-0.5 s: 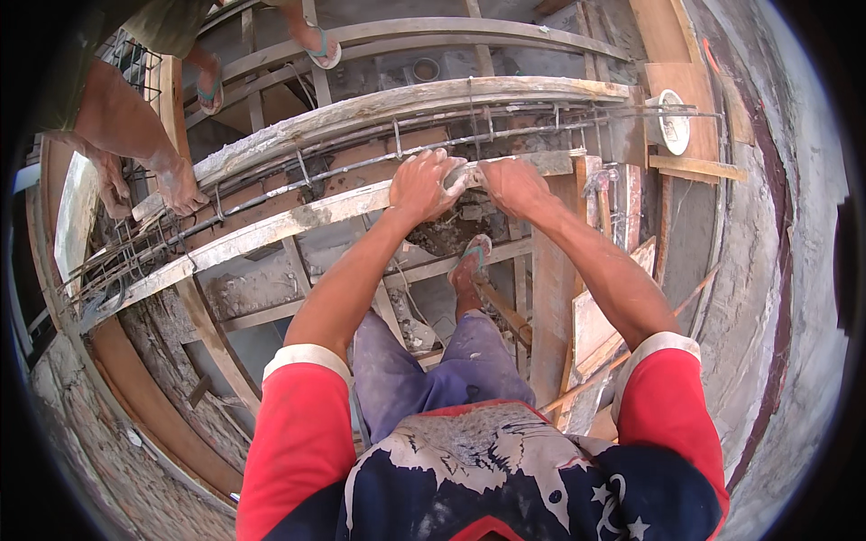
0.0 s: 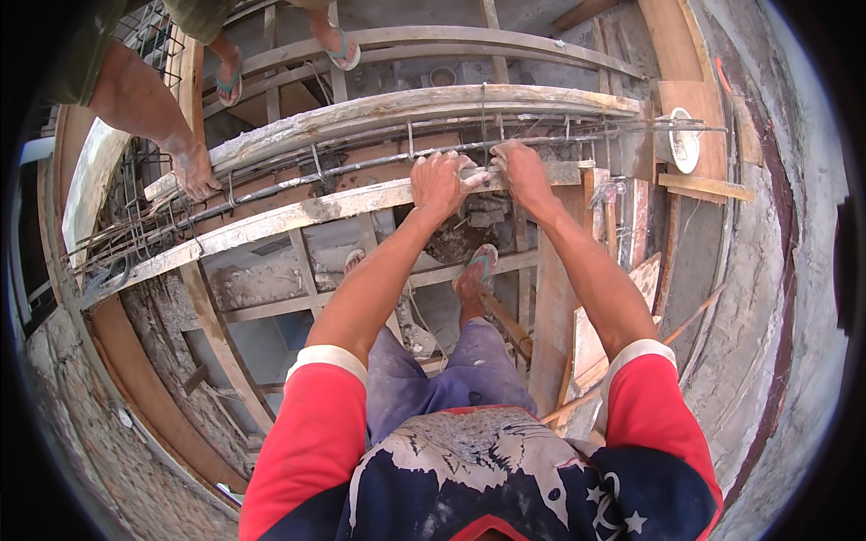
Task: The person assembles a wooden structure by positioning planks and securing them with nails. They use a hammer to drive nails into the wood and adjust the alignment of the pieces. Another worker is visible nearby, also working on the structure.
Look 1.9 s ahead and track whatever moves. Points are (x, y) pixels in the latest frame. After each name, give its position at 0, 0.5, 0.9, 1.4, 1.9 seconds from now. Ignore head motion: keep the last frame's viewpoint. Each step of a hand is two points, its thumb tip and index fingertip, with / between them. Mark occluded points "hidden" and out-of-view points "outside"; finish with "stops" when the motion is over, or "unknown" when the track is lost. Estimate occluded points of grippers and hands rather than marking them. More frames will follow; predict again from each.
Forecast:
thin metal tie wire: (484, 141) (486, 133) (493, 122) (478, 129) (483, 128)
left hand: (486, 179)/(469, 167) (491, 176)/(476, 162) (479, 173)/(470, 159) (469, 173)/(466, 162) (496, 157)/(482, 161)
right hand: (499, 160)/(496, 153) (492, 148)/(502, 142) (482, 146)/(500, 140) (475, 156)/(479, 152) (498, 152)/(501, 158)

